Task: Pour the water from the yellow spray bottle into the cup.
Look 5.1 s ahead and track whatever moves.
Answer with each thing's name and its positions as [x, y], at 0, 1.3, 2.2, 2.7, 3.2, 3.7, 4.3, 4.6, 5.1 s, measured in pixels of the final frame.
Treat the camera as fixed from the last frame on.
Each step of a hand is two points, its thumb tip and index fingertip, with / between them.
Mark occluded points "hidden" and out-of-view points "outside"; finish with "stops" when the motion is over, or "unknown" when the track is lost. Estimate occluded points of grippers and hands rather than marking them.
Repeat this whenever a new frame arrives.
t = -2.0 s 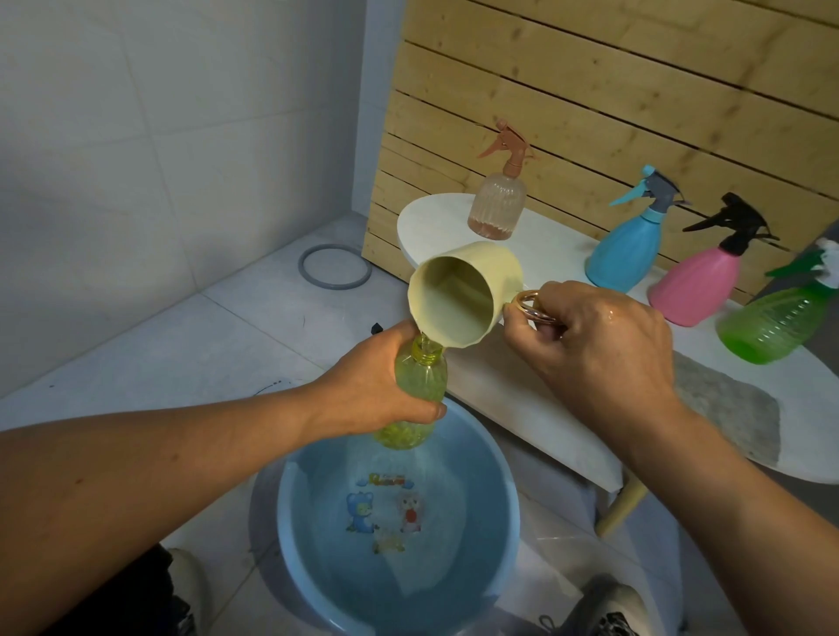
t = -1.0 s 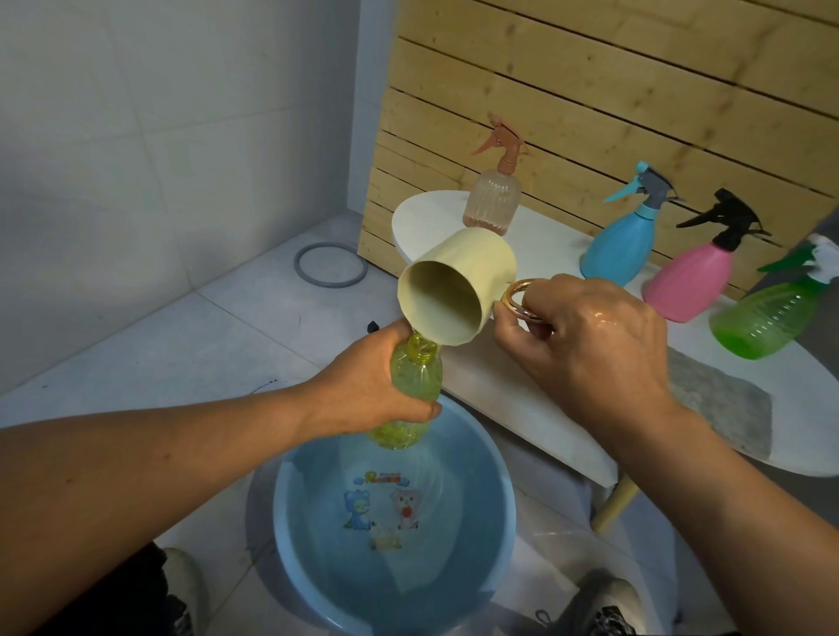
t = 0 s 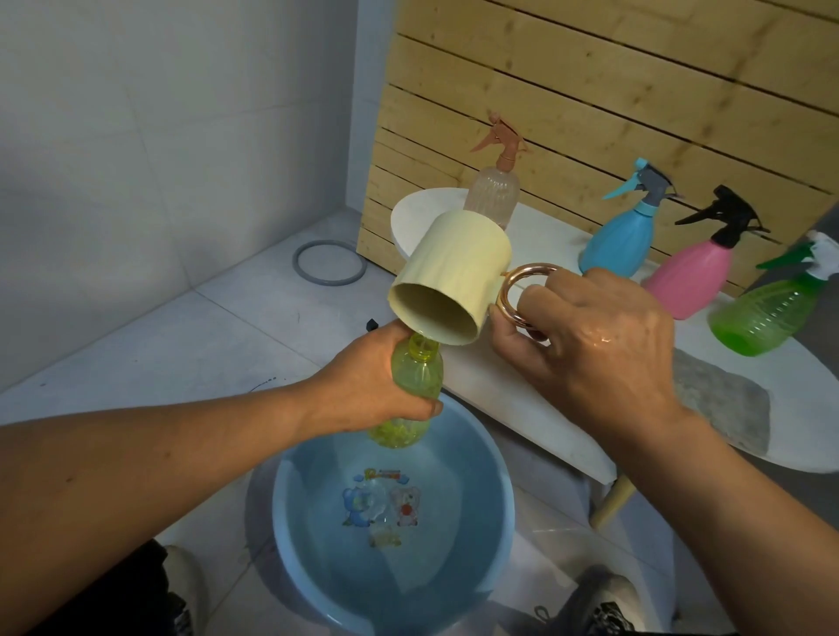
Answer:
cream cup with gold ring handle: [451, 277] [438, 477] [445, 367] [470, 292] [469, 312] [460, 311] stops
translucent yellow bottle: [412, 388] [372, 462] [363, 398] [391, 390] [405, 396] stops
left hand: [444, 407]/[434, 348] [389, 483]/[385, 442] [392, 414]/[384, 357] [425, 409]/[417, 343] [439, 417]/[432, 349] [431, 414]/[421, 346] stops
right hand: [508, 295]/[538, 322] [476, 544]/[463, 524] [480, 372]/[496, 391] [518, 285]/[569, 320] [519, 302]/[572, 348] [511, 304]/[542, 348] [513, 306]/[555, 351] [512, 305]/[539, 338] [511, 303]/[555, 345]

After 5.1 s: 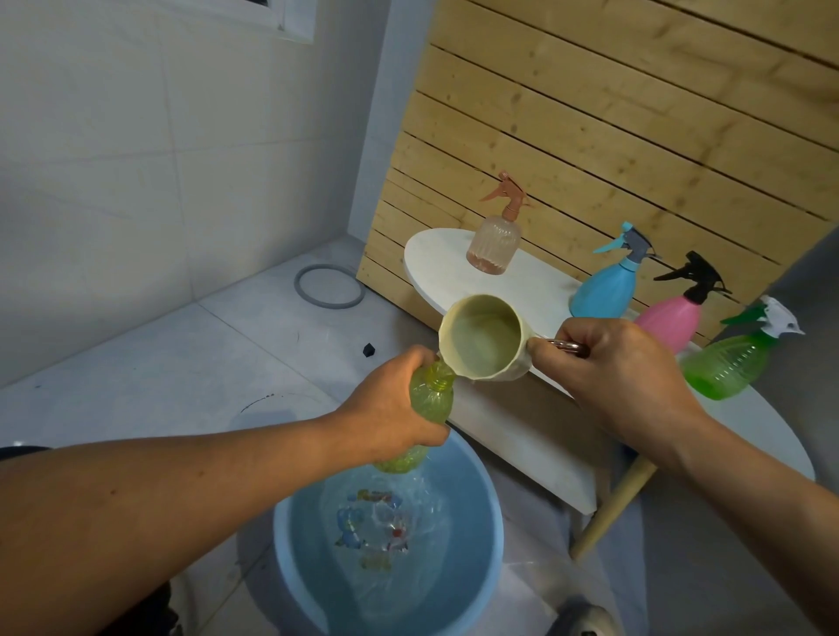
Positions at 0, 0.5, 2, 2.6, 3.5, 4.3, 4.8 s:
cream cup with gold ring handle: [485, 338] [488, 349] [485, 331] [482, 325] [459, 423] [485, 310] [456, 226]
translucent yellow bottle: [423, 413] [420, 409] [414, 401] [414, 401] [410, 386] [431, 370] [434, 340]
left hand: [451, 431]/[446, 370] [450, 425]/[443, 370] [438, 414]/[429, 359] [442, 417]/[432, 358] [440, 399]/[427, 348] [461, 383]/[454, 329] [461, 350]/[456, 302]
right hand: [531, 338]/[566, 376] [528, 347]/[550, 384] [517, 326]/[542, 368] [517, 321]/[543, 359] [469, 439]/[487, 448] [513, 334]/[508, 348] [487, 242]/[479, 262]

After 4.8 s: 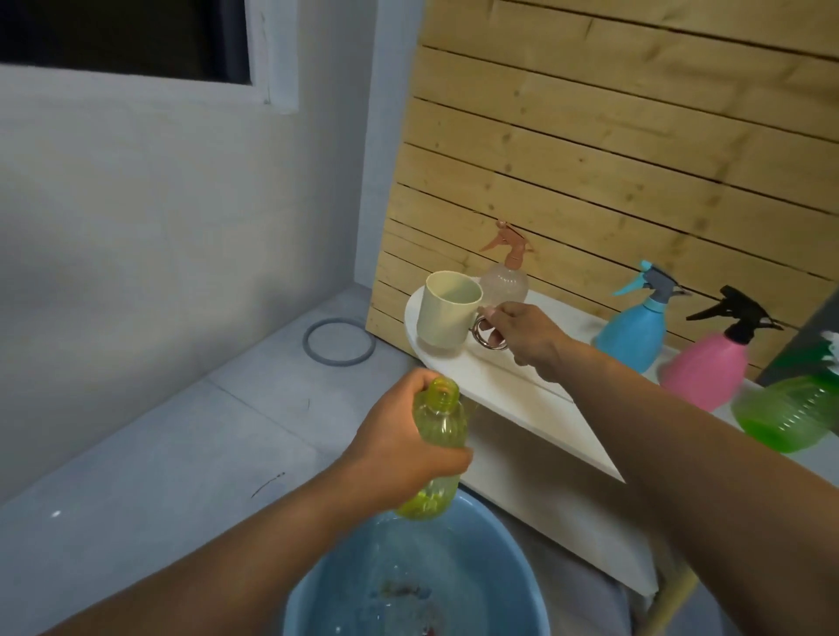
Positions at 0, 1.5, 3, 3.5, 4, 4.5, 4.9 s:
cream cup with gold ring handle: [447, 309] [455, 326] stops
translucent yellow bottle: [435, 446] [519, 376] [573, 362] stops
gray and light green spray head with tube: hidden [624, 416] [680, 268] [663, 215] [649, 137] [677, 140] [699, 99]
left hand: [468, 454]/[456, 397] [551, 375]/[535, 322] [602, 317]/[548, 239] [668, 228]/[676, 206] [651, 190]/[651, 168] [659, 203]/[666, 168] [609, 304]/[591, 245]
right hand: [490, 304]/[484, 326] [615, 402]/[637, 405] [658, 265]/[684, 258] [669, 205]/[663, 184] [695, 152]/[733, 82] [645, 159]/[662, 172] [675, 131]/[678, 129]

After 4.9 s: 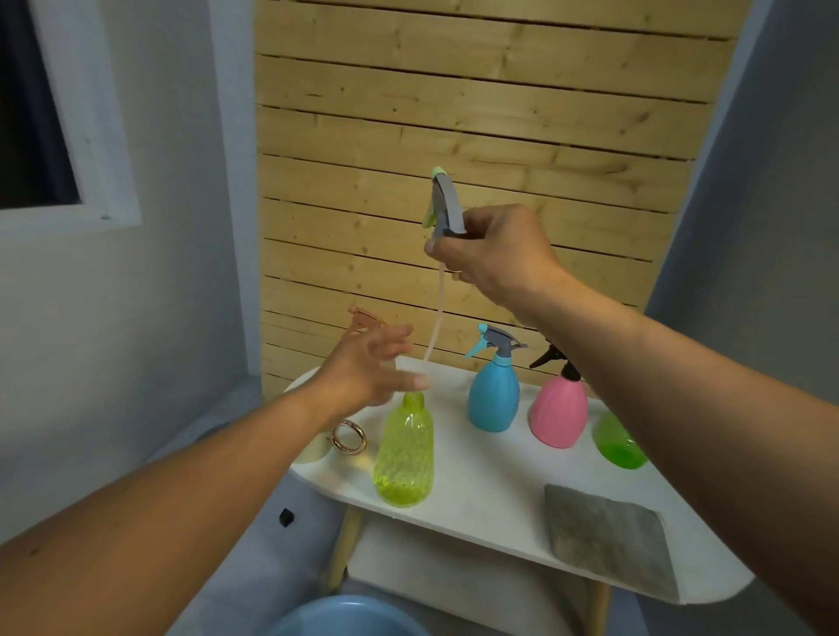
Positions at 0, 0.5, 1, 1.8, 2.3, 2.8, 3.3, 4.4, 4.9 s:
translucent yellow bottle: [405, 452] [407, 451] [396, 464] [306, 620] [309, 593] [292, 586] [293, 588] [303, 605] [296, 607]
gray and light green spray head with tube: [443, 210] [425, 255] [405, 302] [305, 487] [324, 490] [299, 479] [291, 484] [325, 486] [318, 486]
left hand: [428, 387]/[413, 329] [438, 476]/[409, 400] [428, 490]/[398, 426] outside/[338, 531] [352, 611]/[330, 525] [332, 537]/[331, 536] [316, 521]/[330, 522] [312, 523]/[342, 529] [308, 522]/[334, 534]
right hand: [425, 241]/[434, 235] [413, 287]/[419, 281] [397, 338]/[406, 337] [319, 533]/[304, 516] [295, 547]/[336, 516] [273, 525]/[305, 509] [271, 530]/[291, 481] [278, 535]/[337, 523] [275, 545]/[322, 502]

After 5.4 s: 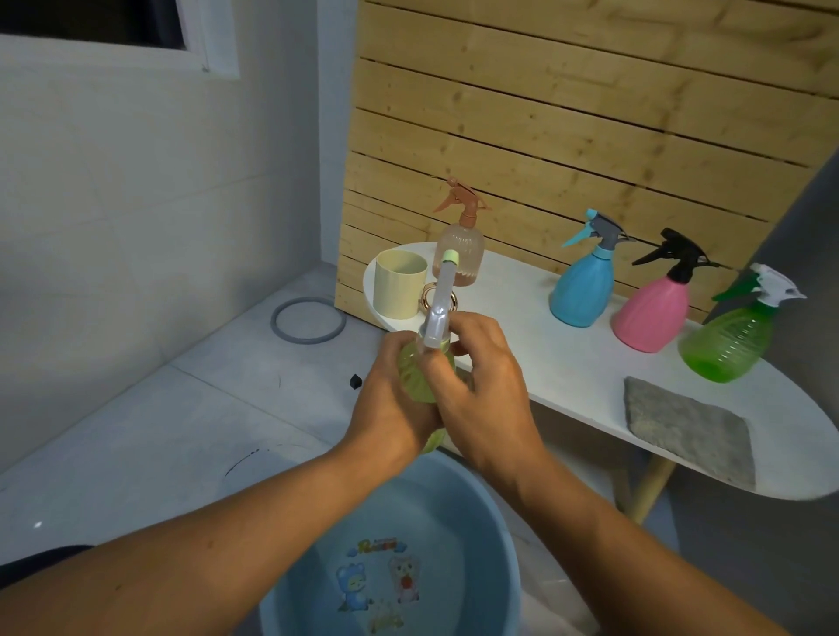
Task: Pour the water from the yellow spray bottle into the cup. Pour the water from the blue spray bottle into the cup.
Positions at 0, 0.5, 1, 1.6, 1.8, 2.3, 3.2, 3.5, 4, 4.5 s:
translucent yellow bottle: [422, 388] [423, 393] [464, 361] [535, 220] [529, 222] [530, 256] stops
gray and light green spray head with tube: [440, 303] [444, 313] [490, 238] [553, 125] [545, 144] [541, 189] stops
blue bottle: [582, 288] [582, 288] [582, 288] [582, 288] [582, 288] [582, 288] [583, 288] [591, 281] [555, 258] [452, 330]
gray and blue spray head with tube: [600, 229] [600, 229] [600, 229] [600, 229] [600, 229] [600, 229] [598, 225] [610, 206] [592, 145] [512, 221]
left hand: [421, 337]/[447, 345] [419, 349]/[450, 357] [486, 389]/[468, 311] [561, 239]/[527, 204] [553, 239]/[522, 207] [547, 273]/[523, 245] [550, 270]/[518, 243] [538, 285]/[492, 238] [599, 253]/[544, 196] [486, 393]/[444, 286]
right hand: [420, 341]/[429, 316] [408, 348]/[440, 334] [463, 291]/[469, 273] [548, 126]/[552, 131] [541, 142]/[547, 144] [539, 192]/[543, 192] [596, 236]/[604, 230] [607, 217]/[607, 211] [583, 166]/[585, 165] [469, 278]/[503, 279]

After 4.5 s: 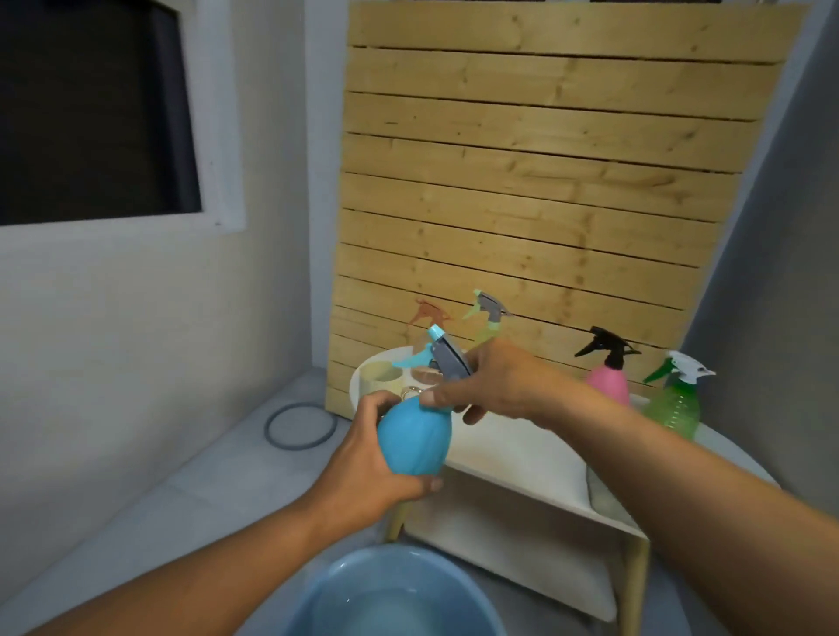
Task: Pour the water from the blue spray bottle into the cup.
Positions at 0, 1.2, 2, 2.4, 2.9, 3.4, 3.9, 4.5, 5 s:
cream cup with gold ring handle: [380, 380] [380, 380] [380, 380] [380, 380] [380, 380] [380, 380] [380, 380] [379, 391] [396, 560]
blue bottle: [416, 435] [395, 508] [396, 512] [374, 505] [394, 499] [386, 491] [389, 490] [362, 538] [339, 618]
gray and blue spray head with tube: [443, 355] [475, 445] [485, 402] [529, 416] [514, 445] [478, 442] stops
left hand: [444, 488]/[405, 401] [362, 461]/[390, 492] [377, 509]/[394, 505] [385, 539]/[373, 488] [406, 529]/[387, 468] [400, 521]/[377, 456] [399, 521]/[372, 448] [374, 577]/[353, 493] outside/[326, 584]
right hand: [418, 397]/[447, 394] [443, 475]/[450, 475] [461, 423]/[468, 423] [520, 418]/[514, 434] [503, 438]/[516, 459] [485, 410]/[503, 420] [402, 395]/[414, 402] [421, 377]/[427, 407] [430, 534]/[432, 568]

